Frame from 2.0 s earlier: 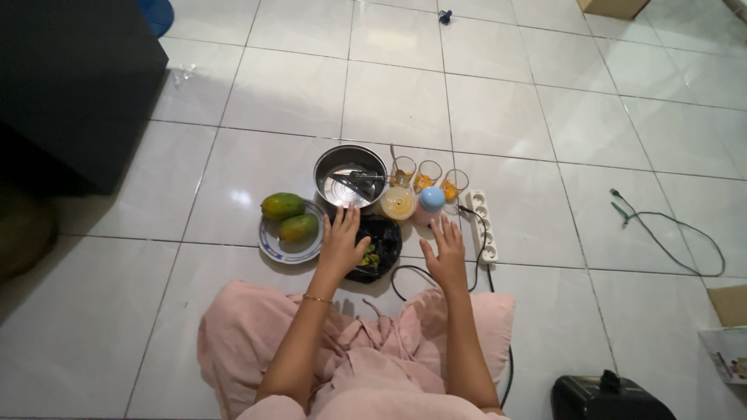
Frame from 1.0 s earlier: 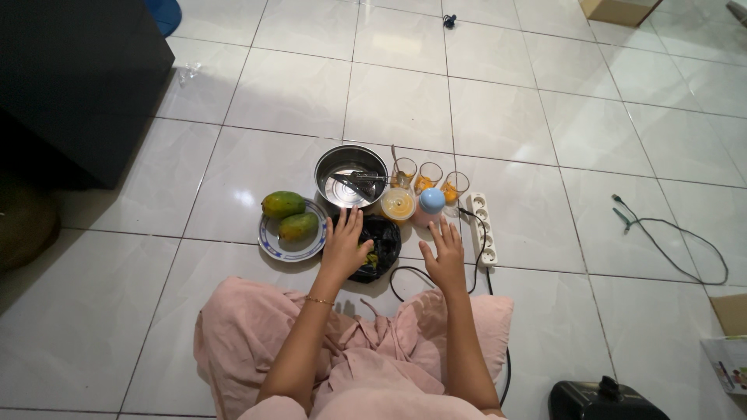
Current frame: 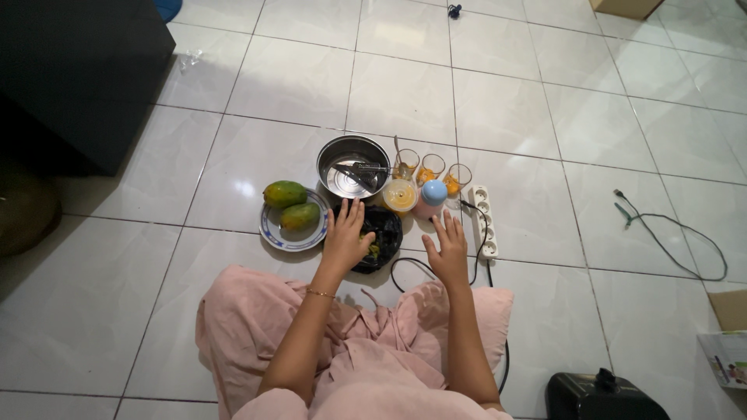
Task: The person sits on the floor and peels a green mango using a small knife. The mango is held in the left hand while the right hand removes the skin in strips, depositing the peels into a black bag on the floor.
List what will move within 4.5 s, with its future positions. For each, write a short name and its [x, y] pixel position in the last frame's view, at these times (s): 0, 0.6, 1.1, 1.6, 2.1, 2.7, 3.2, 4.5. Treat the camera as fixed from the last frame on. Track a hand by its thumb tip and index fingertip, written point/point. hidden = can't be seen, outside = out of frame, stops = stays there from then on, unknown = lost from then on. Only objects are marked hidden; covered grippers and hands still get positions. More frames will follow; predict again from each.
large green mango: [285, 194] [285, 194] [285, 194] [285, 194] [285, 194] [294, 184] [292, 174] [352, 208]
small knife: [354, 173] [354, 173] [354, 173] [342, 171] [349, 159] [329, 171] [349, 179] [434, 221]
left hand: [373, 235]/[361, 203] [353, 199]/[343, 173] [327, 187]/[322, 179] [323, 188]/[321, 180] [279, 192]/[272, 181] [295, 202]/[304, 179] [300, 200]/[294, 176] [348, 206]/[358, 211]
right hand: [424, 237]/[434, 217] [419, 212]/[425, 190] [391, 190]/[392, 176] [370, 193]/[371, 186] [371, 186]/[377, 183] [355, 213]/[364, 210] [375, 222]/[383, 219] [429, 235]/[429, 239]

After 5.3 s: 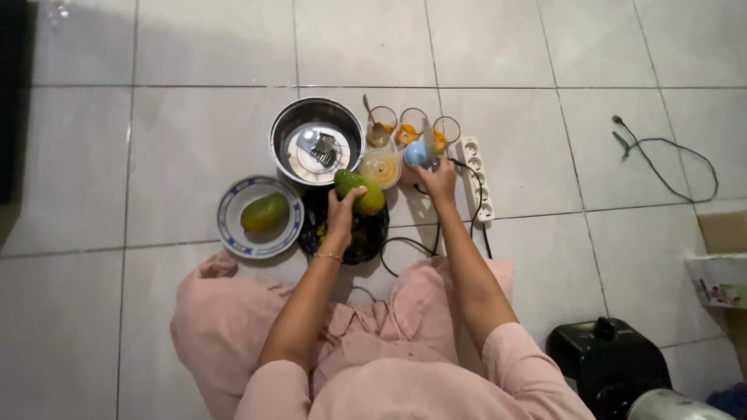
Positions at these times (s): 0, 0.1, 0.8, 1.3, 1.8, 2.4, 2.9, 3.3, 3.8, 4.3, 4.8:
large green mango: [360, 191] [369, 192] [367, 192] [341, 203] [366, 194] [374, 193] [378, 188] [366, 200] [305, 214] [313, 219] [317, 221]
small knife: [428, 149] [425, 150] [429, 154] [381, 160] [400, 156] [406, 156] [405, 162] [428, 170] [374, 213] [372, 208] [366, 187]
pink and blue blender motor: [417, 157] [416, 160] [424, 164] [431, 168] stops
left hand: [361, 191]/[349, 185] [370, 190]/[356, 181] [370, 191]/[354, 183] [343, 200]/[329, 195] [354, 195]/[361, 175] [366, 193]/[371, 173] [370, 185]/[371, 170] [355, 194]/[367, 186] [293, 206]/[303, 203] [299, 207]/[307, 206] [300, 209]/[315, 211]
right hand: [413, 165]/[436, 156] [408, 166]/[430, 155] [415, 165]/[445, 152] [364, 174]/[396, 160] [379, 166]/[389, 160] [391, 166]/[393, 164] [394, 169]/[403, 159] [407, 188]/[404, 183] [378, 229]/[388, 211] [376, 216]/[381, 203] [358, 200]/[360, 195]

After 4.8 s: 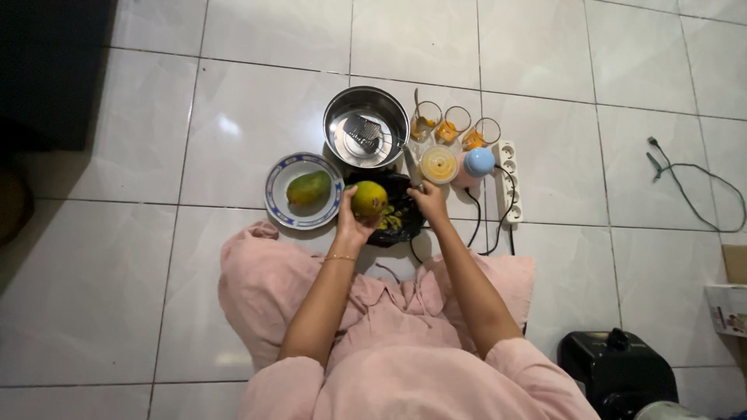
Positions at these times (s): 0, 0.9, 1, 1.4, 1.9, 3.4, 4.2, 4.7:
large green mango: [368, 199] [379, 183] [380, 180] [381, 182] [372, 177] [363, 169] stops
small knife: [414, 174] [412, 183] [418, 176] [413, 173] [390, 192] [399, 181] [399, 179] [394, 189]
left hand: [353, 187]/[365, 193] [370, 176]/[376, 169] [370, 175]/[378, 167] [372, 170]/[381, 167] [369, 169]/[372, 164] [368, 163]/[346, 164] stops
right hand: [406, 185]/[408, 181] [428, 181]/[411, 214] [429, 181]/[418, 214] [423, 185]/[410, 193] [394, 209]/[403, 179] [405, 190]/[397, 171] [401, 192]/[398, 168] [397, 198]/[399, 168]

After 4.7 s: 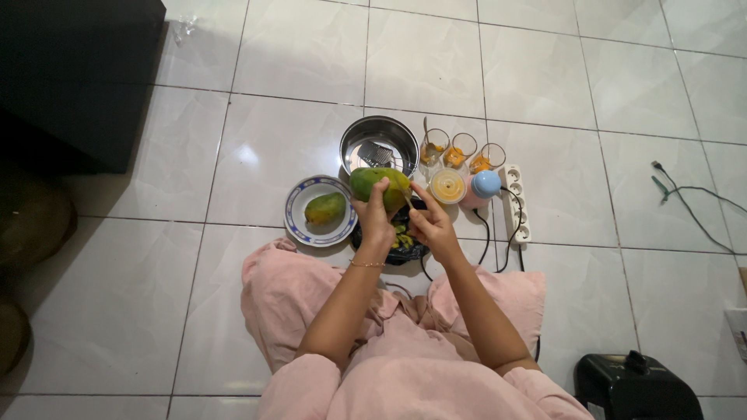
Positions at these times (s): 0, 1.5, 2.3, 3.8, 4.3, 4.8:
large green mango: [381, 188] [384, 192] [403, 186] [393, 191] stops
small knife: [410, 203] [400, 205] [432, 176] [394, 214] stops
left hand: [383, 180]/[367, 179] [376, 177]/[380, 181] [394, 183]/[382, 172] [384, 175]/[393, 178] [388, 179]/[386, 186] [386, 177]/[394, 180]
right hand: [413, 211]/[414, 184] [405, 215]/[413, 186] [431, 191]/[423, 198] [403, 226]/[409, 186] stops

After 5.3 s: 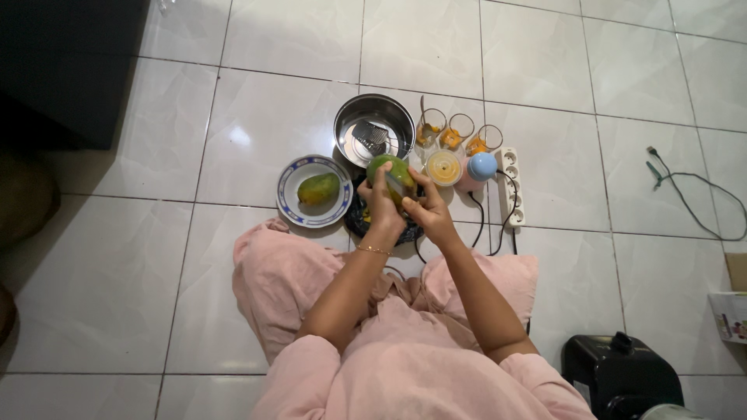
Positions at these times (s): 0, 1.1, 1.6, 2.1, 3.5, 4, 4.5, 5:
small knife: [403, 190] [402, 184] [402, 185] [404, 184] [408, 183] [406, 193] [411, 183] [416, 182]
left hand: [387, 165]/[374, 174] [380, 169]/[374, 177] [374, 163]/[367, 173] [375, 164]/[364, 175] [381, 164]/[365, 174] [383, 165]/[372, 170] [387, 166]/[397, 168] [387, 166]/[404, 170]
right hand: [407, 201]/[412, 170] [405, 196]/[408, 171] [408, 203]/[410, 176] [409, 199]/[409, 176] [413, 197]/[419, 176] [411, 207]/[413, 176] [415, 200]/[414, 179] [424, 198]/[412, 178]

